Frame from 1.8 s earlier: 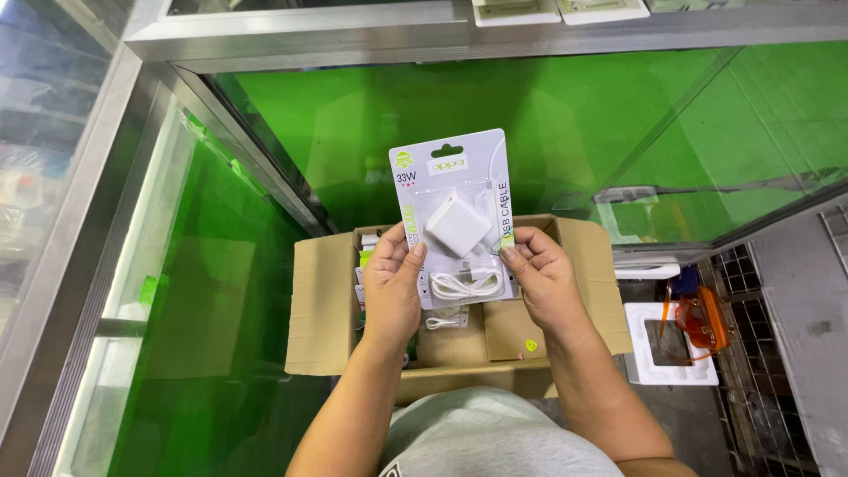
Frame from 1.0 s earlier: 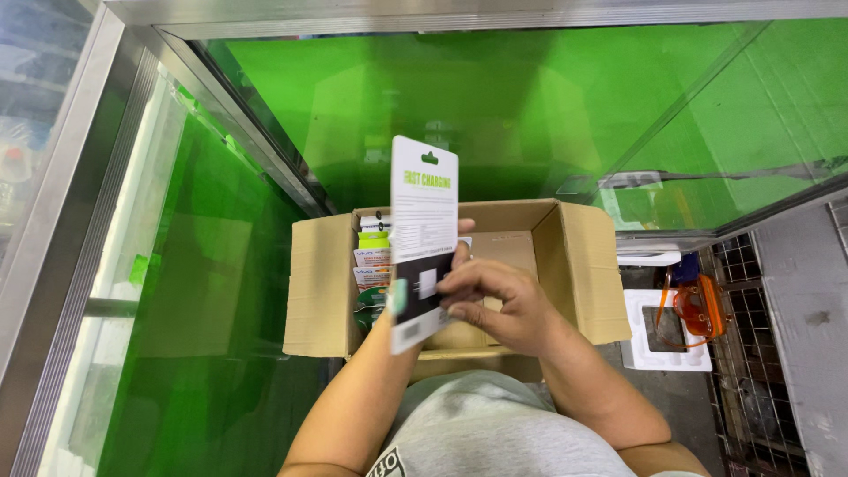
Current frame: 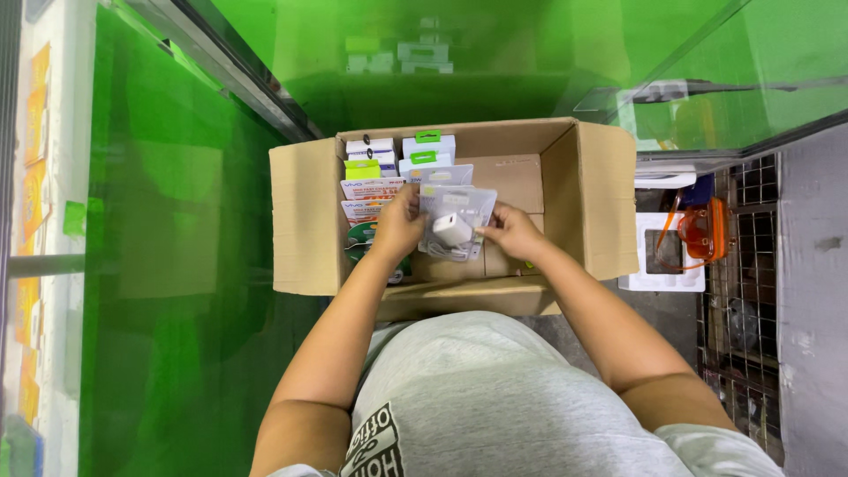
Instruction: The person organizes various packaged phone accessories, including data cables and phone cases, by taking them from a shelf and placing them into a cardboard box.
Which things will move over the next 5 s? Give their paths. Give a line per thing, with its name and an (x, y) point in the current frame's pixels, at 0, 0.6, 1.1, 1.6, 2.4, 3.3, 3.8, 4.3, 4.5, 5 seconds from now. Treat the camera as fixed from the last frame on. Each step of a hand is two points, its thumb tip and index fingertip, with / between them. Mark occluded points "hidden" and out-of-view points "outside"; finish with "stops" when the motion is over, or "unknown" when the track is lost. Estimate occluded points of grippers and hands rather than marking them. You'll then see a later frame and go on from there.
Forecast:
white 33W charger blister pack: (453, 223) (446, 234) stops
white data cable blister pack: hidden hidden hidden outside outside (491, 157) (526, 149) (494, 149) stops
left hand: (427, 214)/(425, 190) (418, 210)/(426, 207) (414, 209)/(420, 202) outside outside (459, 211)/(453, 172) (458, 168)/(462, 141) (459, 135)/(488, 114) (458, 137)/(481, 117) (486, 20)/outside
right hand: (477, 232)/(476, 220) (464, 237)/(466, 226) (463, 231)/(466, 218) (566, 13)/outside (563, 100)/(563, 82) (503, 153)/(501, 138) (542, 146)/(537, 137) (499, 146)/(494, 139) (496, 143)/(492, 137) (537, 124)/(534, 118)

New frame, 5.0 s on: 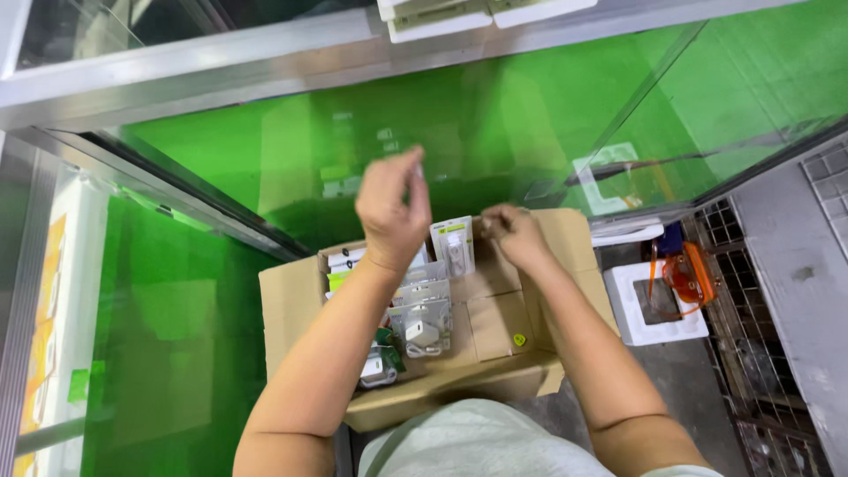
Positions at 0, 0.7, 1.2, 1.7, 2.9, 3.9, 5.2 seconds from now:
white data cable blister pack: hidden outside (346, 31) (422, 150) (483, 219) (461, 254) (459, 274)
left hand: (412, 171)/(416, 156) outside (375, 171)/(355, 140) (409, 237)/(400, 208) (456, 261)/(455, 243) (421, 231)/(426, 208) outside
right hand: (490, 221)/(486, 216) (462, 52)/(459, 30) (455, 135)/(445, 111) (462, 218)/(465, 196) (496, 226)/(509, 191) (457, 256)/(464, 235) outside

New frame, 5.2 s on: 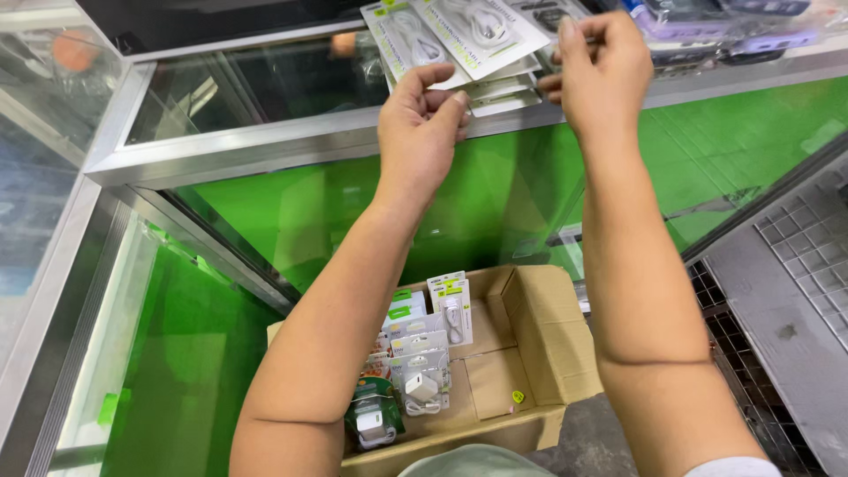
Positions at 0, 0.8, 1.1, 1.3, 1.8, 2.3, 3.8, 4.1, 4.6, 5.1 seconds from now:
white data cable blister pack: (480, 21) (464, 139) (435, 238) (435, 253) (404, 281) (396, 282) (456, 319) (443, 299) stops
white data cable blister pack: (413, 42) (413, 42) (413, 42) hidden hidden hidden hidden hidden (425, 43) (391, 46)
left hand: (459, 92)/(451, 67) (478, 222)/(459, 175) (451, 274)/(433, 237) (448, 291)/(427, 248) (366, 263)/(351, 235) (371, 281)/(411, 256) (428, 348)/(433, 329) (424, 292)/(426, 275) (401, 47)/(354, 36) (389, 96)/(355, 72)
right hand: (568, 20)/(574, 29) (540, 227)/(552, 206) (506, 303)/(506, 282) (476, 313)/(480, 280) (450, 330)/(450, 297) (446, 332)/(438, 313) (469, 308)/(470, 303) (489, 280)/(491, 273) (493, 135)/(500, 125) (478, 206)/(480, 195)

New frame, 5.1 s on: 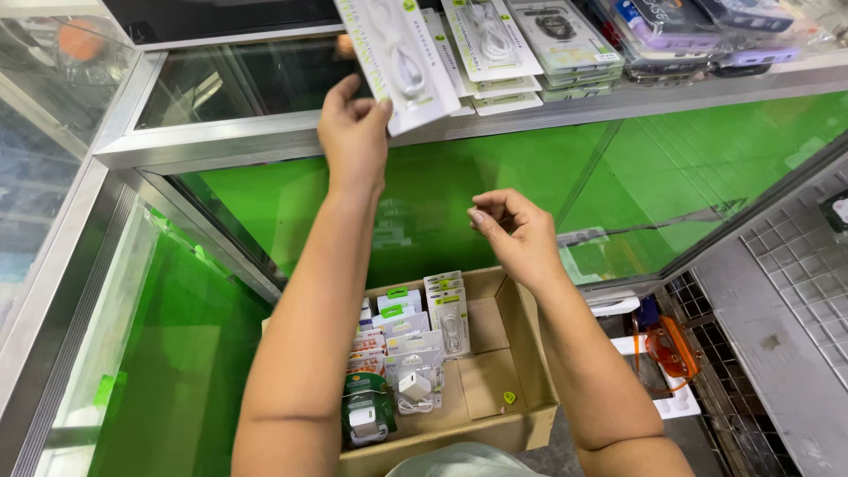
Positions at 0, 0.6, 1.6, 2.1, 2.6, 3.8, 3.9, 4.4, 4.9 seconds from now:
white data cable blister pack: (398, 56) (432, 231) (466, 304) (462, 327) (453, 334) (445, 340) stops
white data cable blister pack: (486, 32) hidden hidden hidden hidden (475, 71) (477, 100) (450, 220) (403, 255)
left hand: (390, 103)/(358, 77) (425, 291)/(409, 255) (452, 321)/(441, 305) (427, 374)/(428, 350) (426, 373)/(429, 351) (443, 106)/(472, 106) (470, 136)/(479, 117) (446, 289)/(456, 265) (370, 279)/(392, 254)
right hand: (476, 215)/(478, 204) (458, 281)/(464, 246) (483, 301)/(475, 289) (470, 324)/(465, 316) (456, 328)/(457, 322) (507, 135)/(497, 107) (504, 183)/(493, 162) (493, 301)/(502, 265) (460, 317)/(463, 297)

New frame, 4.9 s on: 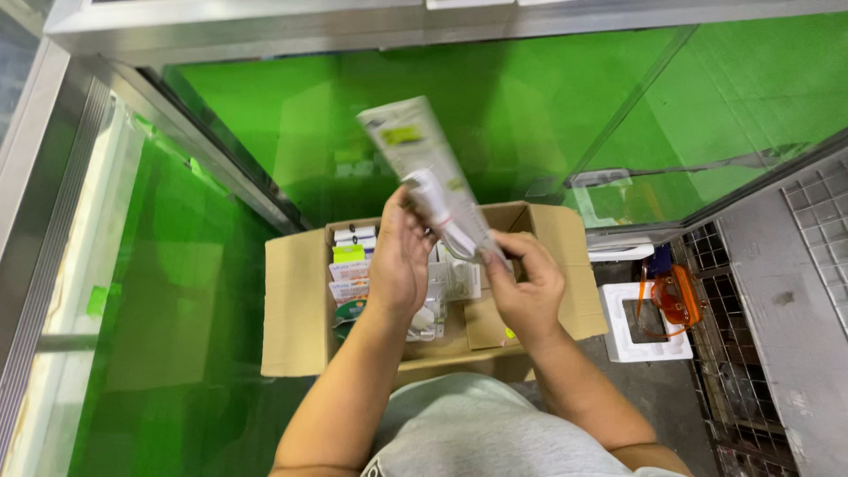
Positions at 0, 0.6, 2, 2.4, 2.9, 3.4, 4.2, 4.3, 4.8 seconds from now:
white data cable blister pack: (432, 182) (431, 210) (460, 277) (463, 258) stops
white data cable blister pack: hidden hidden hidden hidden outside (434, 8) (398, 168) (381, 178) (473, 214)
left hand: (392, 206)/(416, 180) (407, 218)/(411, 203) (438, 278)/(442, 262) (411, 30)/(401, 3) outside (409, 145)/(374, 92) (385, 206)/(437, 178) (384, 207)/(430, 179) (474, 259)/(435, 220)
right hand: (487, 254)/(493, 233) (449, 275)/(457, 252) (474, 270)/(478, 262) (550, 127)/(558, 114) outside (475, 163)/(523, 91) (422, 265)/(429, 222) (420, 272)/(413, 229) (491, 226)/(486, 209)

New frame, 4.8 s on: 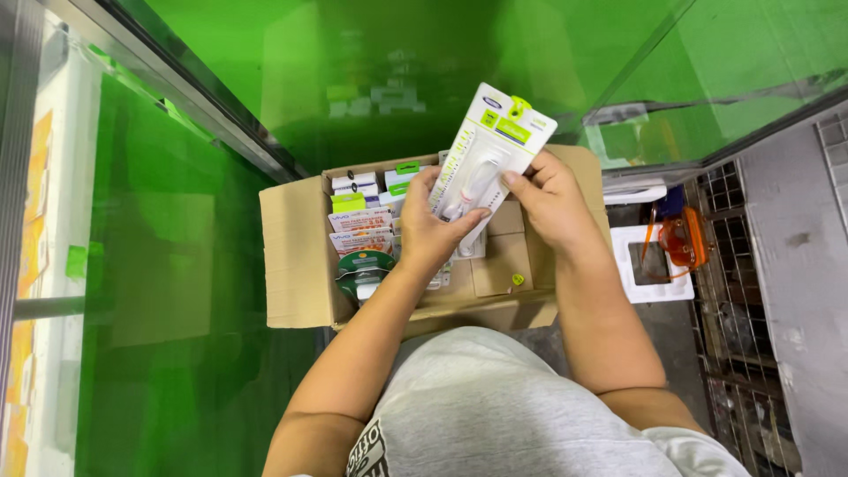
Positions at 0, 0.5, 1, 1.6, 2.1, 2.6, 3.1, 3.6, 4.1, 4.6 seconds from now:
white data cable blister pack: (486, 162) (488, 225) (478, 236) stops
white data cable blister pack: hidden hidden hidden hidden outside outside (454, 67) (425, 125) (443, 157) (496, 228)
left hand: (485, 211)/(442, 167) (428, 244)/(443, 233) (421, 244)/(440, 232) (450, 152)/(451, 131) outside outside (422, 175)/(389, 117) (418, 175)/(417, 130) (412, 179)/(427, 162) (447, 234)/(452, 219)
right hand: (504, 174)/(499, 154) (498, 225)/(494, 215) (487, 234)/(487, 225) (538, 146)/(543, 134) outside outside (503, 152)/(504, 114) (466, 220)/(476, 187) (447, 217)/(454, 184) (509, 228)/(503, 219)

